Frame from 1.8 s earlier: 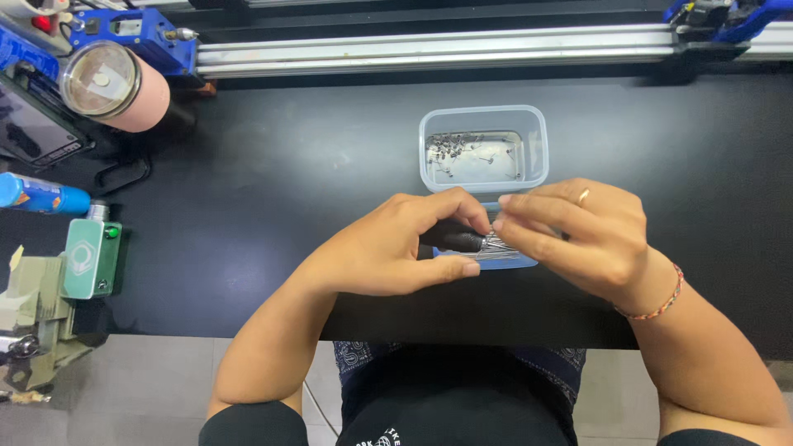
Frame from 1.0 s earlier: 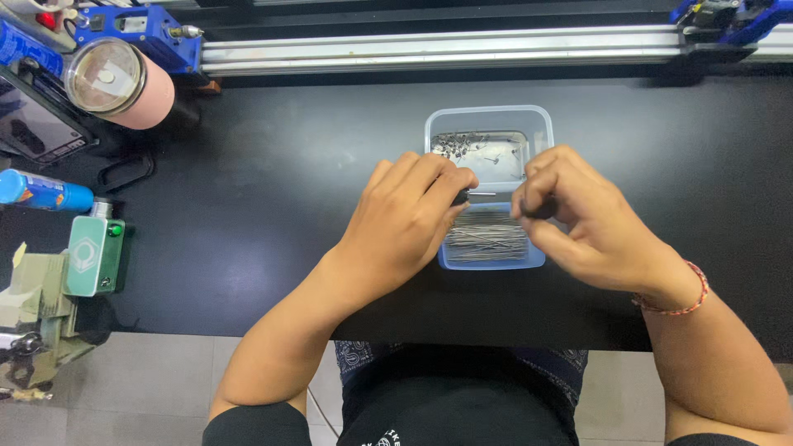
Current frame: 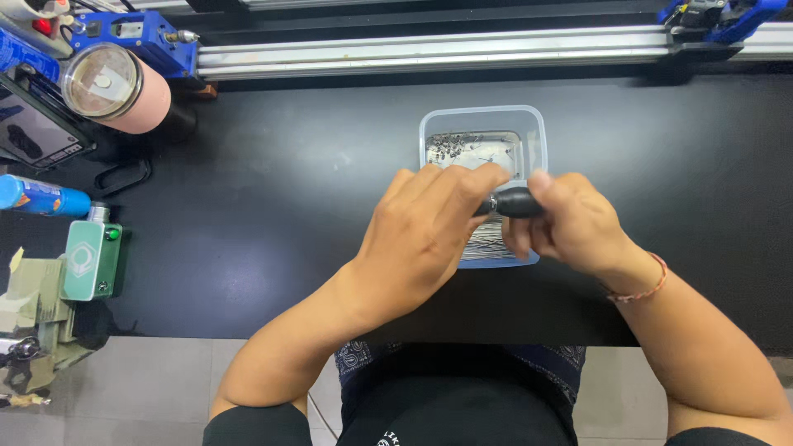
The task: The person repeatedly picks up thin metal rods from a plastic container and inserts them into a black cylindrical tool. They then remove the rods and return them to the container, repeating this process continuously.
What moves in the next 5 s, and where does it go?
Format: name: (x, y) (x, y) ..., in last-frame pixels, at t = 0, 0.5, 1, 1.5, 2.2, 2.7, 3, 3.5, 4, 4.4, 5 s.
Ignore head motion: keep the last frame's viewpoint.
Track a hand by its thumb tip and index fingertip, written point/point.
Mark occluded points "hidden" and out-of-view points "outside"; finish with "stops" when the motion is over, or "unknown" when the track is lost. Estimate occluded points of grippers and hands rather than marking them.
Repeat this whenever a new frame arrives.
black tool handle with metal pin: (481, 206) (478, 204) (473, 201) (474, 202) (450, 185) (432, 171) (440, 182) (438, 178) (457, 237) (460, 232) (457, 197)
thin metal rod: hidden hidden hidden hidden hidden hidden hidden hidden (513, 209) (504, 209) (491, 210)
left hand: (484, 201)/(500, 182) (461, 199)/(496, 144) (472, 203)/(492, 147) (479, 205)/(499, 149) (460, 211)/(485, 121) (433, 182)/(451, 133) (442, 195)/(462, 148) (445, 196)/(461, 144) (476, 267)/(482, 236) (479, 250)/(497, 232) (453, 204)/(464, 186)
right hand: (533, 171)/(527, 255) (538, 178)/(563, 257) (534, 181)/(551, 249) (530, 191)/(539, 246) (506, 204)/(518, 183) (493, 238)/(508, 243) (520, 234)/(516, 243) (490, 232)/(512, 233) (502, 219)/(501, 230) (499, 223)/(502, 223) (524, 204)/(529, 162)

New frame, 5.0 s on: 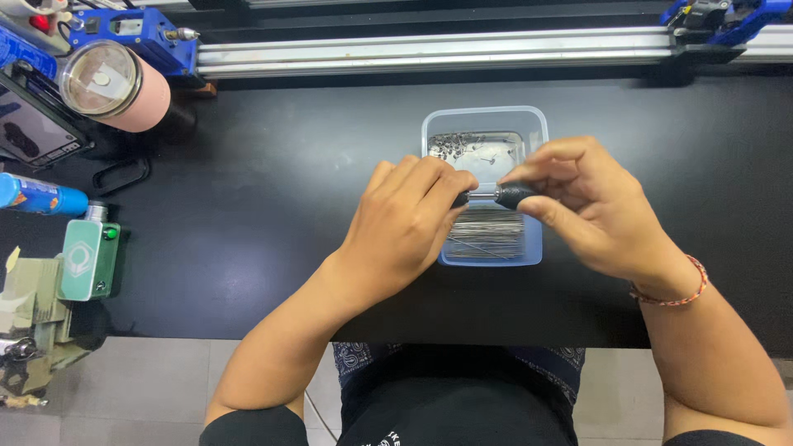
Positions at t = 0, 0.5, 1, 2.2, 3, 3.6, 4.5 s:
black tool handle with metal pin: (460, 198) (469, 201) (469, 187) (481, 198) (454, 185) (438, 168) (454, 231)
thin metal rod: (494, 212) (484, 213) (501, 227) (492, 196) hidden hidden hidden
left hand: (456, 205)/(467, 187) (472, 211)/(480, 185) (459, 184)/(514, 171) (474, 194)/(500, 177) (466, 213)/(490, 129) (440, 183)/(458, 135) (471, 250)/(479, 229)
right hand: (527, 205)/(532, 164) (530, 204)/(501, 201) (547, 156)/(528, 247) (517, 219)/(527, 183) (509, 203)/(521, 177) (518, 237)/(517, 245) (519, 221)/(504, 235)

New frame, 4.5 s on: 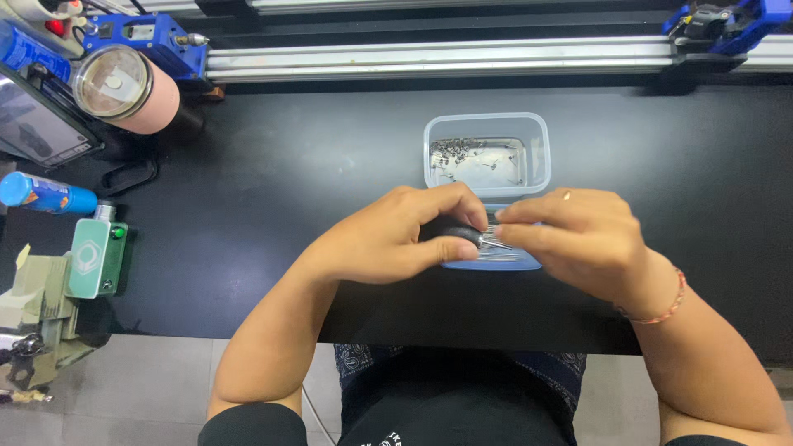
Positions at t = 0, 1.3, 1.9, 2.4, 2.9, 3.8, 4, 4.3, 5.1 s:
black tool handle with metal pin: (454, 233) (467, 201) (479, 206) (472, 199) (473, 203) (453, 193) (477, 203) (410, 161) (452, 230)
black rounded cylindrical tool piece: hidden (501, 199) (517, 203) (511, 199) (513, 202) (512, 201) (516, 206) (551, 195) hidden
left hand: (470, 252)/(479, 231) (462, 208)/(475, 190) (472, 209)/(487, 192) (466, 206)/(482, 148) (468, 205)/(487, 148) (467, 199)/(493, 186) (446, 191)/(500, 153) (409, 177)/(427, 119) (463, 244)/(476, 229)
right hand: (518, 225)/(503, 237) (511, 215)/(509, 193) (534, 171)/(520, 250) (520, 197)/(516, 202) (516, 210)/(516, 190) (498, 234)/(512, 188) (501, 227)/(516, 195) (527, 201)/(533, 190) (514, 232)/(505, 232)

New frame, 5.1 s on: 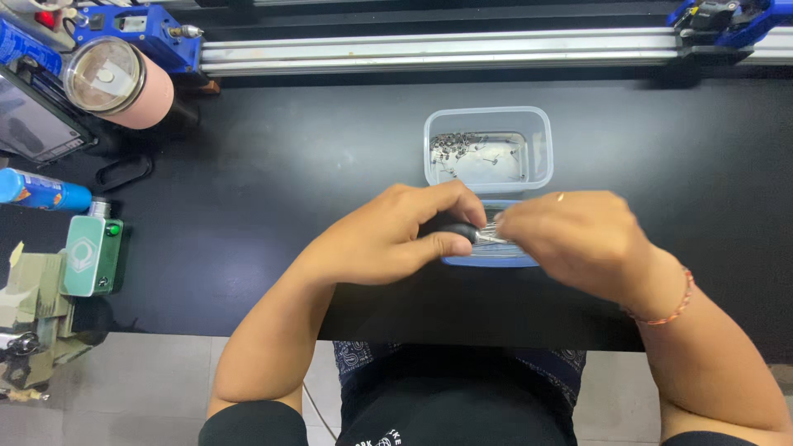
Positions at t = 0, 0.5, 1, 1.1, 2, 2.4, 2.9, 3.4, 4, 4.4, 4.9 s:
black tool handle with metal pin: (452, 229) (463, 230) (464, 204) (461, 201) (462, 203) (449, 199) (453, 197) (452, 198) (455, 197) (464, 212) (464, 206)
black rounded cylindrical tool piece: hidden hidden (548, 206) (541, 211) (507, 201) (506, 205) (509, 205) (511, 208) (511, 208) (528, 206) hidden
thin metal rod: hidden (493, 231) (489, 221) (488, 220) (481, 202) hidden hidden hidden hidden (498, 212) (489, 206)
left hand: (463, 243)/(476, 228) (485, 252)/(490, 227) (469, 214)/(477, 196) (464, 210)/(472, 193) (467, 212)/(468, 189) (433, 209)/(483, 192) (450, 204)/(493, 190) (443, 205)/(493, 193) (443, 206)/(495, 189) (490, 233)/(484, 132) (481, 223)/(492, 163)
right hand: (515, 231)/(506, 231) (509, 222)/(499, 225) (548, 224)/(525, 215) (533, 225)/(530, 220) (511, 218)/(497, 190) (523, 208)/(520, 162) (534, 187)/(516, 176) (539, 184)/(505, 194) (527, 200)/(518, 184) (512, 230)/(524, 193) (507, 212)/(493, 204)

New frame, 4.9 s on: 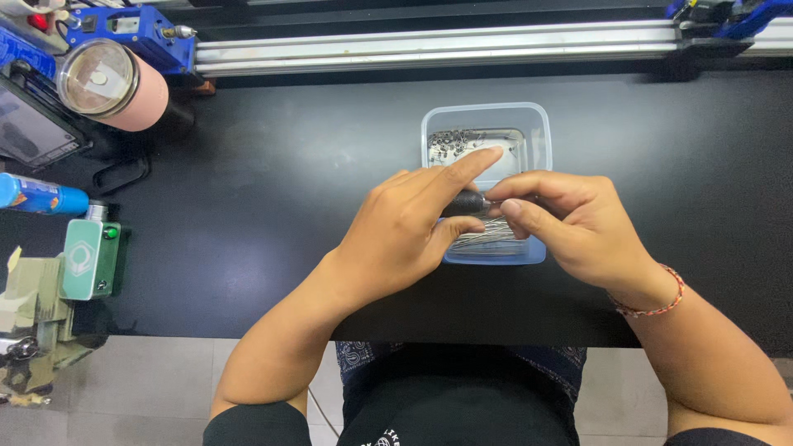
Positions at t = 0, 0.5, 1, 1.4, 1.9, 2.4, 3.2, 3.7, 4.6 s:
black tool handle with metal pin: (462, 203) (460, 190) (441, 176) (447, 204) (465, 233) (465, 198) (467, 200) (458, 200) (475, 207)
black rounded cylindrical tool piece: hidden hidden hidden hidden hidden (544, 208) (500, 196) (518, 202) (517, 204)
thin metal rod: hidden hidden hidden (496, 208) (498, 233) (491, 219) (479, 198) (495, 237) (490, 207)
left hand: (480, 220)/(490, 159) (467, 205)/(486, 152) (440, 188)/(459, 143) (459, 217)/(468, 202) (485, 256)/(500, 233) (469, 204)/(474, 188) (467, 210)/(478, 184) (453, 200)/(504, 188) (461, 201)/(497, 160)
right hand: (507, 208)/(492, 200) (512, 193)/(507, 176) (504, 227)/(519, 235) (528, 212)/(517, 203) (511, 209)/(512, 219) (547, 226)/(528, 210) (527, 201)/(500, 202) (532, 168)/(529, 263) (535, 182)/(542, 257)

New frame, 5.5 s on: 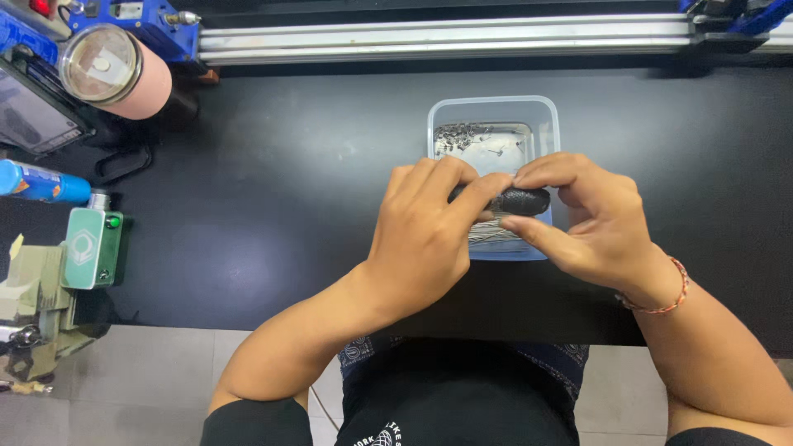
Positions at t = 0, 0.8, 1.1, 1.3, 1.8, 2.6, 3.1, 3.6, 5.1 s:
black tool handle with metal pin: (460, 193) (440, 153) (446, 175) (454, 212) (470, 224) (467, 192) (469, 193) hidden (482, 200)
black rounded cylindrical tool piece: (524, 201) hidden hidden hidden hidden (535, 206) (506, 190) (525, 198) (522, 200)
thin metal rod: hidden hidden hidden hidden (502, 222) (489, 203) (481, 192) (498, 231) (496, 200)
left hand: (474, 196)/(504, 179) (442, 166)/(459, 112) (455, 192)/(476, 144) (466, 232)/(484, 208) (489, 241)/(499, 224) (465, 199)/(475, 183) (466, 201)/(483, 177) (478, 188)/(513, 170) (474, 193)/(508, 146)
right hand: (507, 221)/(525, 186) (525, 228)/(518, 239) (507, 224)/(516, 225) (529, 208)/(522, 192) (528, 199)/(512, 215) (525, 223)/(524, 203) (526, 203)/(511, 187) (545, 160)/(540, 249) (542, 178)/(535, 245)

